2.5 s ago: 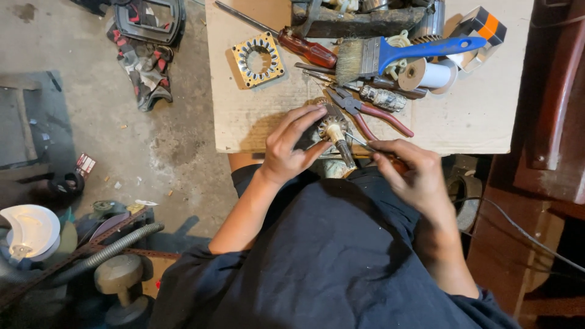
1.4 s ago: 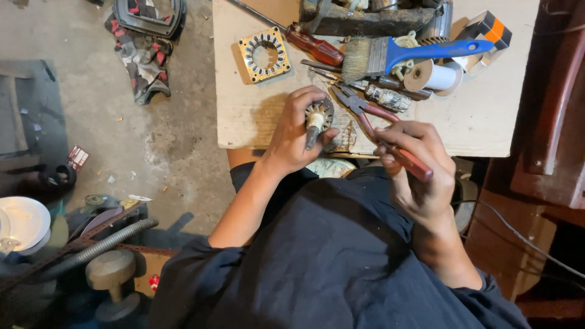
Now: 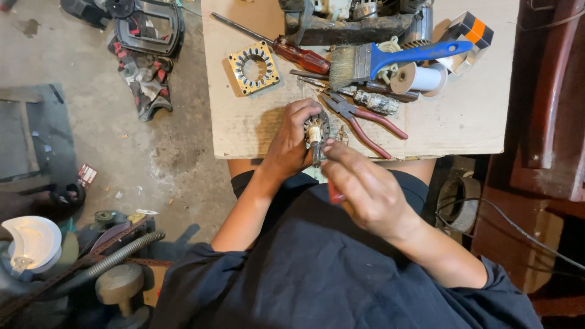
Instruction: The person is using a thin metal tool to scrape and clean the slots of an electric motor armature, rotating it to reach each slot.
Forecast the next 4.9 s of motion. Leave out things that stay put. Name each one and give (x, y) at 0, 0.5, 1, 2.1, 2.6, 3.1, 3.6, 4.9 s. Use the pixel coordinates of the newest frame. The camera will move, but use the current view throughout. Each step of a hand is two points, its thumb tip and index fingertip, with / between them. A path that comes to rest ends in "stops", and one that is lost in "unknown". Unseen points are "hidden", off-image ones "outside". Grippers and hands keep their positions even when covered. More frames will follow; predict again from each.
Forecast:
thin red-handled screwdriver: (333, 183) (364, 156) (353, 152) (355, 158) (339, 172) (335, 184) (351, 167) (361, 148)
right hand: (329, 192)/(321, 164) (349, 155)/(355, 147) (338, 148)/(342, 147) (342, 154)/(351, 150) (329, 161)/(330, 157) (325, 175)/(324, 164) (337, 163)/(343, 160) (350, 144)/(358, 138)

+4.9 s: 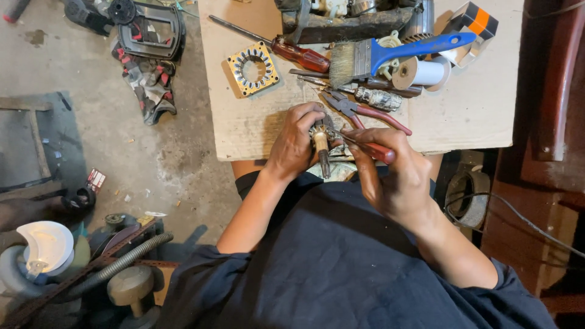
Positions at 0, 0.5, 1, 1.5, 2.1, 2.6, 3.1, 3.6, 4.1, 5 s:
electric motor armature: (319, 133) (319, 131) (320, 133) (319, 131) (319, 133) (319, 133) (318, 134) (318, 131) (336, 138) (340, 124)
thin red-handled screwdriver: (363, 146) (343, 183) (363, 149) (342, 189) (354, 156) (343, 175) (347, 158) (331, 181) (367, 173) (378, 132)
left hand: (330, 135)/(321, 113) (334, 140)/(321, 113) (337, 140)/(324, 113) (336, 145)/(321, 114) (333, 138)/(323, 114) (334, 142)/(322, 114) (332, 139)/(321, 115) (333, 145)/(321, 115) (353, 157)/(333, 122) (342, 139)/(339, 109)
right hand: (352, 142)/(359, 136) (333, 179)/(327, 164) (346, 147)/(353, 142) (337, 189)/(329, 167) (340, 152)/(341, 149) (333, 173)/(330, 158) (336, 157)/(337, 146) (326, 177)/(322, 155) (363, 179)/(361, 180) (383, 129)/(381, 127)

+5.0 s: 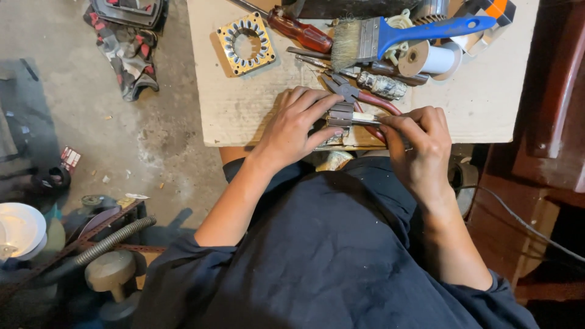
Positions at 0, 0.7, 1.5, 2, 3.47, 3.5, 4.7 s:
thin red-handled screwdriver: (380, 124) (378, 125) (393, 124) (398, 127) (365, 124) (365, 125) (371, 127)
left hand: (342, 131)/(341, 97) (341, 131)/(343, 99) (342, 130)/(341, 97) (342, 130)/(340, 98) (345, 136)/(345, 100) (346, 138)/(346, 100) (339, 126)/(336, 118)
right hand: (386, 122)/(384, 120) (381, 122)/(378, 118) (398, 121)/(395, 119) (390, 123)/(374, 123) (372, 122)/(366, 121) (372, 123)/(366, 121) (375, 126)/(372, 122)

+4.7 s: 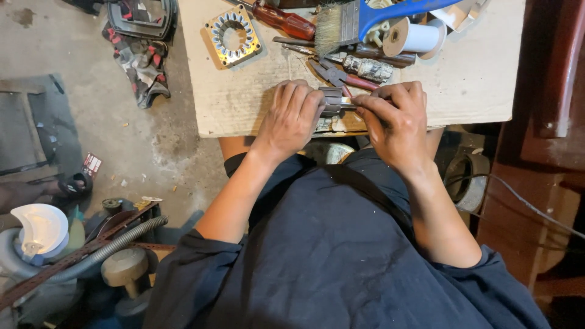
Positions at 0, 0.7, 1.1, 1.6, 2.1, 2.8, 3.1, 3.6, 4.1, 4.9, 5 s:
thin red-handled screwdriver: (356, 107) (354, 107) (354, 106) (356, 106) (366, 106) (365, 109) (344, 111) (372, 105) (375, 107) (359, 111) (360, 109)
left hand: (321, 105)/(320, 99) (322, 107)/(326, 97) (325, 103)/(327, 100) (319, 103)/(320, 98) (301, 87)/(297, 87) (326, 120)/(324, 90) (327, 120)/(325, 89) (328, 120)/(325, 90) (329, 118)/(327, 85) stops
right hand: (360, 105)/(356, 102) (358, 104)/(354, 102) (357, 104)/(355, 100) (358, 104)/(354, 102) (372, 107)/(365, 101) (374, 108)/(368, 106) (350, 110)/(346, 108) (379, 104)/(373, 95) (371, 105)/(360, 105) (371, 111)/(360, 111) (376, 111)/(361, 108)

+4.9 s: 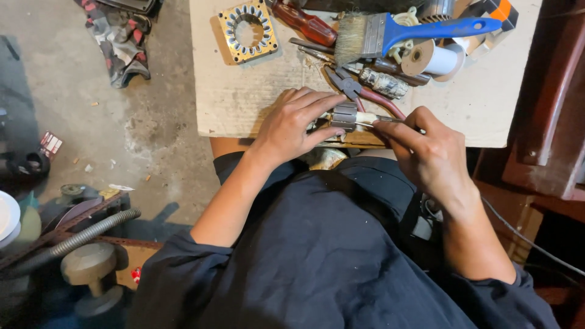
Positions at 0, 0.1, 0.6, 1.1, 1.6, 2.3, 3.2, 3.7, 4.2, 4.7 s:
electric motor armature: (344, 116) (344, 114) (342, 113) (343, 112) (343, 110) (335, 121) (310, 122) (307, 118) (318, 120) (303, 103)
thin red-handled screwdriver: (377, 128) (377, 126) (372, 122) (371, 122) (360, 120) (385, 129) (384, 127) (377, 107) stops
left hand: (343, 130)/(345, 99) (344, 130)/(345, 98) (343, 129)/(345, 96) (345, 129)/(346, 96) (345, 129)/(345, 95) (333, 140)/(323, 86) (322, 133)/(312, 106) (309, 144)/(304, 100) (315, 145)/(323, 106) (292, 137)/(300, 89)
right hand: (388, 129)/(378, 128) (392, 129)/(379, 125) (391, 122)/(374, 126) (388, 121)/(372, 123) (373, 124)/(361, 122) (381, 128)/(376, 122) (383, 126)/(378, 120) (383, 106)/(375, 100) stops

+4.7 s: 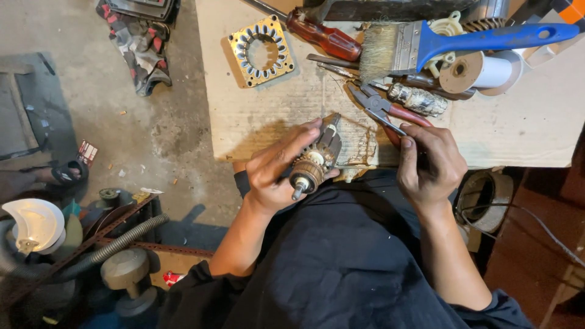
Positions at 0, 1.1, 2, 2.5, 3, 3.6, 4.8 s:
electric motor armature: (320, 153) (339, 161) (333, 161) (353, 172) (352, 182) (329, 145) (332, 147)
thin red-handled screwdriver: (405, 135) (403, 135) (403, 137) (403, 138) (411, 152) (400, 186) (375, 170)
left hand: (308, 194)/(316, 134) (341, 192)/(342, 135) (336, 186)/(328, 145) (355, 201)/(354, 159) (359, 200)/(367, 160) (347, 162)/(330, 130) (336, 161)/(342, 124)
right hand: (410, 135)/(402, 127) (406, 137)/(401, 127) (406, 138)/(401, 128) (407, 140)/(401, 131) (413, 149)/(406, 144) (402, 192)/(399, 184) (373, 174)/(366, 163)

